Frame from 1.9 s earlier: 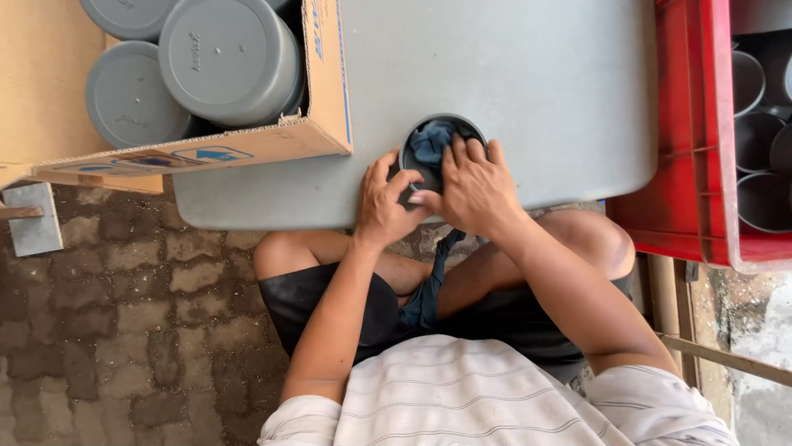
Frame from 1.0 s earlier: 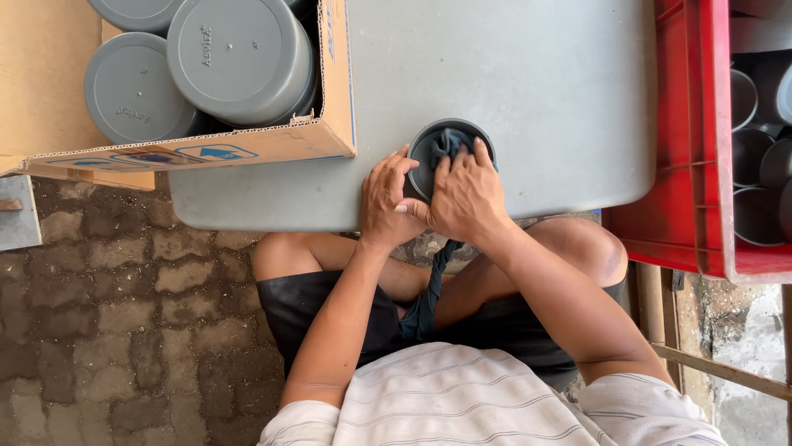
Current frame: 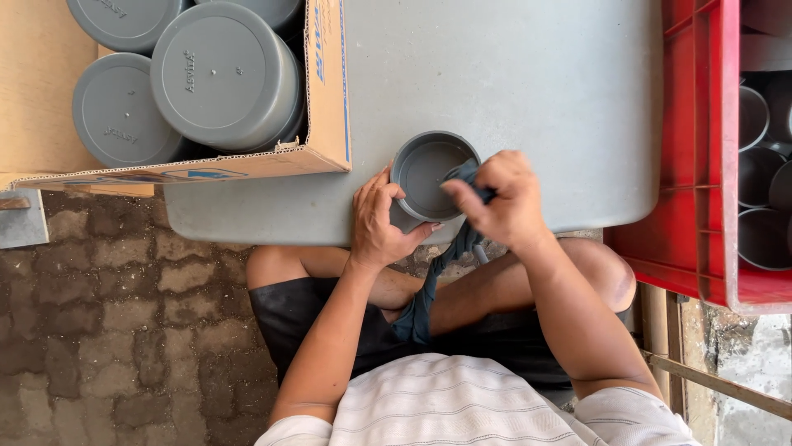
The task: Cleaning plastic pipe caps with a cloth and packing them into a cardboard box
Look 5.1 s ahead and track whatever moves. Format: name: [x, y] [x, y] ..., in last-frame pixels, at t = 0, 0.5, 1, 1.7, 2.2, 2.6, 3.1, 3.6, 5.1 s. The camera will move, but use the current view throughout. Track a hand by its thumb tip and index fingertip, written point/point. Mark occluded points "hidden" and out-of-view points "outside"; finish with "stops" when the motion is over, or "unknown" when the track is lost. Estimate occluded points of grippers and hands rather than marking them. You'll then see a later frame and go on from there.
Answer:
dark blue cloth: [468, 183] [491, 143] [486, 154] [479, 147] [429, 148] [434, 171] [478, 146] [483, 198] [483, 198]
gray plastic pipe cap: [436, 176] [427, 173] [424, 166] [432, 166] [430, 161] [422, 157] [416, 157] [440, 129] [329, 29]
left hand: [439, 223]/[400, 200] [429, 221]/[389, 192] [431, 215]/[390, 187] [438, 212]/[401, 182] [433, 210]/[405, 192] [432, 203]/[397, 191] [420, 204]/[386, 189] [415, 198]/[374, 135] [339, 170]/[198, 16]
right hand: [447, 186]/[478, 196] [468, 138]/[497, 137] [483, 168]/[480, 130] [484, 150]/[487, 133] [422, 174]/[425, 174] [454, 171]/[449, 173] [474, 172]/[466, 122] [452, 155]/[496, 90] [383, 172]/outside

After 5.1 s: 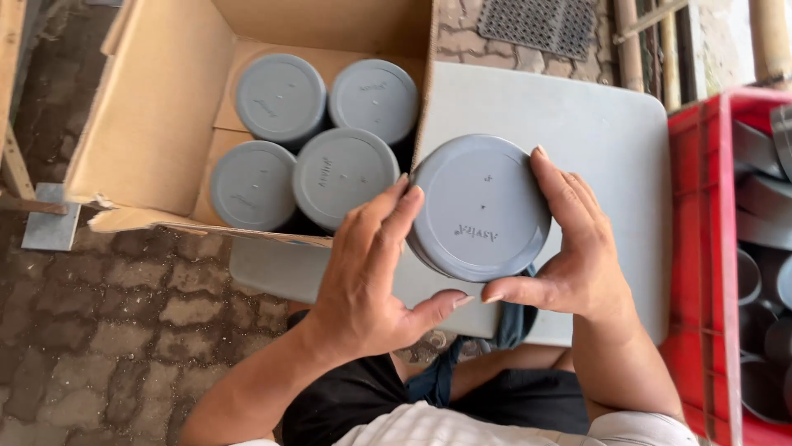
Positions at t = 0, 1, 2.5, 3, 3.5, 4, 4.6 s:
gray plastic pipe cap: [480, 207] [229, 55] [141, 144] [174, 177] [171, 175] [168, 175] [165, 173]
gray plastic pipe cap: hidden hidden hidden hidden hidden [177, 96] [193, 111]
left hand: [467, 298]/[414, 195] [227, 120]/[173, 32] [92, 175]/[116, 139] [163, 208]/[180, 219] [164, 211]/[182, 218] [179, 211]/[178, 225] [155, 213]/[185, 199]
right hand: [487, 299]/[542, 159] [264, 121]/outside [162, 137]/[148, 126] [180, 174]/[182, 170] [177, 170]/[175, 159] [172, 148]/[168, 152] [225, 158]/[208, 117]

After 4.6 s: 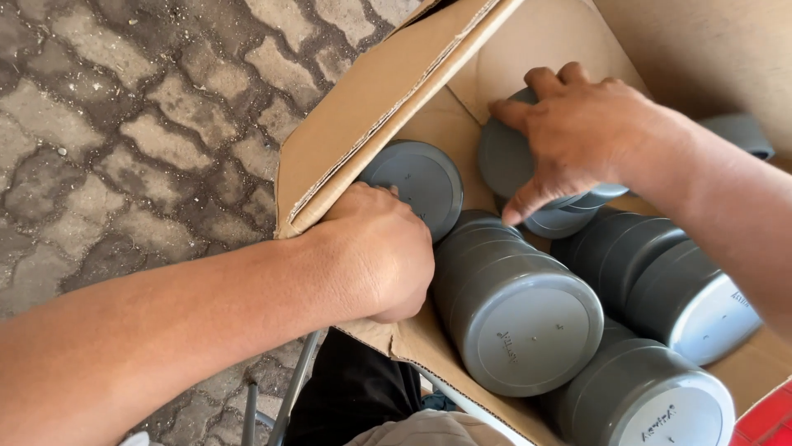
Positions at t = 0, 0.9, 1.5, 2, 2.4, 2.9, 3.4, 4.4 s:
gray plastic pipe cap: [535, 149] [426, 202] [433, 221] [438, 228] [429, 224] hidden hidden hidden
gray plastic pipe cap: [596, 192] [596, 192] [535, 177] [547, 180] [546, 158] [444, 228] [432, 214] [432, 214]
gray plastic pipe cap: [559, 221] [559, 221] [559, 221] [559, 221] [559, 221] [559, 221] [559, 221] [623, 177]
left hand: [392, 283]/[408, 238] [430, 256]/[423, 195] [410, 261]/[462, 165] [399, 256]/[462, 166] [383, 238]/[452, 137] [372, 287]/[461, 161] [507, 220]/[537, 188] [609, 230]/[608, 102]
right hand: [507, 230]/[492, 108] [427, 277]/[423, 120] [496, 236]/[496, 127] [519, 238]/[516, 124] [526, 235]/[546, 69] [446, 275]/[459, 132] [574, 224]/[572, 146] [667, 216]/[672, 107]

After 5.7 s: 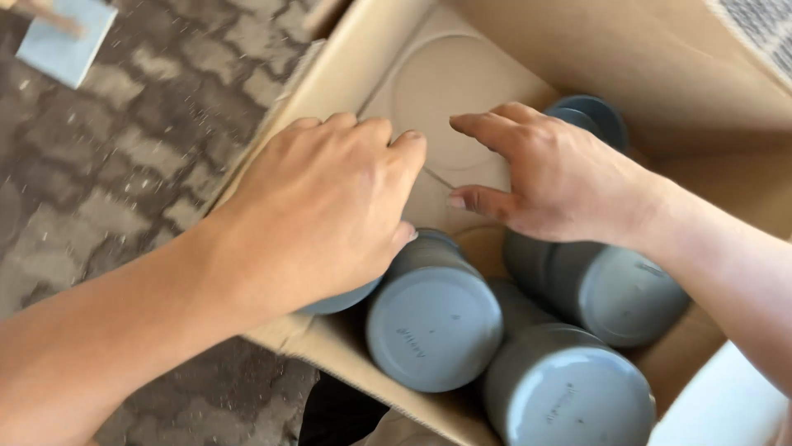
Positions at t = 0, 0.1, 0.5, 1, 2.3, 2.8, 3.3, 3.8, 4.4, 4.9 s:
gray plastic pipe cap: [584, 126] [584, 126] [563, 145] [532, 141] [422, 111] [421, 133] [404, 127] [397, 124] [382, 118] [382, 118]
left hand: [412, 229]/[391, 178] [471, 207]/[475, 157] [533, 195]/[559, 149] [573, 151]/[534, 153] [309, 198]/[237, 60] [424, 149]/[400, 145] [393, 140]/[386, 145] [392, 162]/[380, 175] [512, 246]/[526, 166] outside
right hand: [457, 201]/[457, 117] [505, 191]/[514, 114] [632, 174]/[630, 172] [617, 189]/[603, 160] [428, 181]/outside [421, 121]/[439, 97] [418, 154]/[424, 104] [430, 140]/[420, 93] [551, 206]/[550, 175] outside

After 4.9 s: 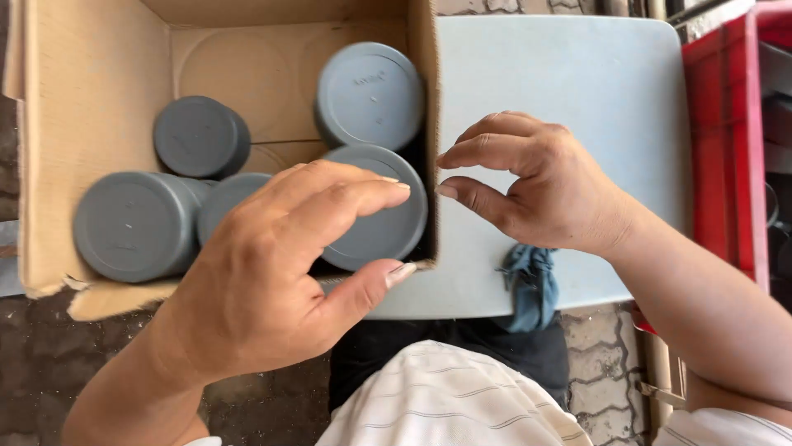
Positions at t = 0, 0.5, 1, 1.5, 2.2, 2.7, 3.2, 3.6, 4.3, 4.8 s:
dark blue cloth: [530, 282] [530, 282] [546, 276] [540, 263] [543, 263] [529, 253] [566, 244] [566, 207] [584, 214] [553, 230]
left hand: [401, 261]/[400, 199] [622, 302]/[616, 263] [561, 280]/[565, 248] [554, 252]/[550, 233] [557, 253]/[552, 237] [552, 249]/[548, 224] [595, 261]/[592, 214] [580, 194]/[592, 174] [604, 261]/[594, 220] [591, 184]/[568, 189]
right hand: [444, 189]/[441, 167] [626, 246]/[627, 223] [599, 261]/[605, 243] [557, 259]/[564, 237] [561, 248]/[562, 239] [543, 230]/[545, 222] [590, 219]/[589, 212] [604, 223]/[602, 221] [649, 165]/[635, 166] [566, 233]/[590, 192]

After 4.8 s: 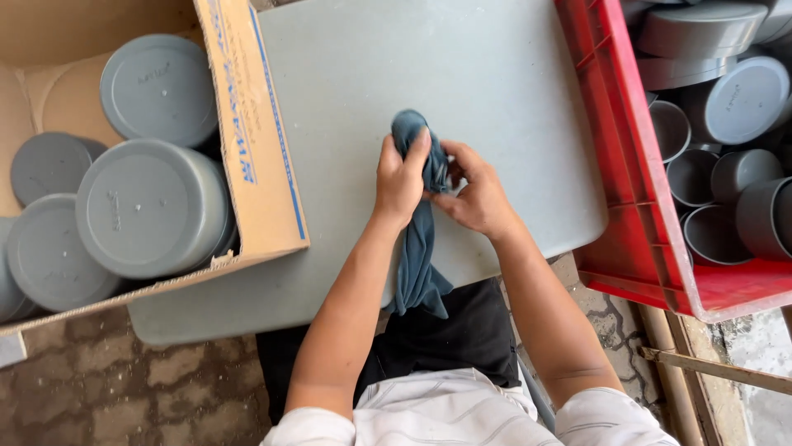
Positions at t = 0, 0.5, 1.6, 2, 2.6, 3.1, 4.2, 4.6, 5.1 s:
dark blue cloth: [420, 192] [449, 195] [475, 214] [481, 211] stops
left hand: [426, 133]/[417, 144] [448, 207]/[452, 177] [470, 203]/[457, 167] [542, 203]/[556, 159] [781, 219]/[783, 188] outside [549, 196]/[544, 184] [515, 212]/[508, 197] [554, 220]/[550, 204]
right hand: [429, 192]/[435, 142] [484, 183]/[481, 154] [488, 211]/[476, 161] [563, 201]/[583, 158] [762, 228]/outside [774, 224]/outside [585, 202]/[598, 177] [549, 217]/[560, 190] [575, 230]/[591, 205]

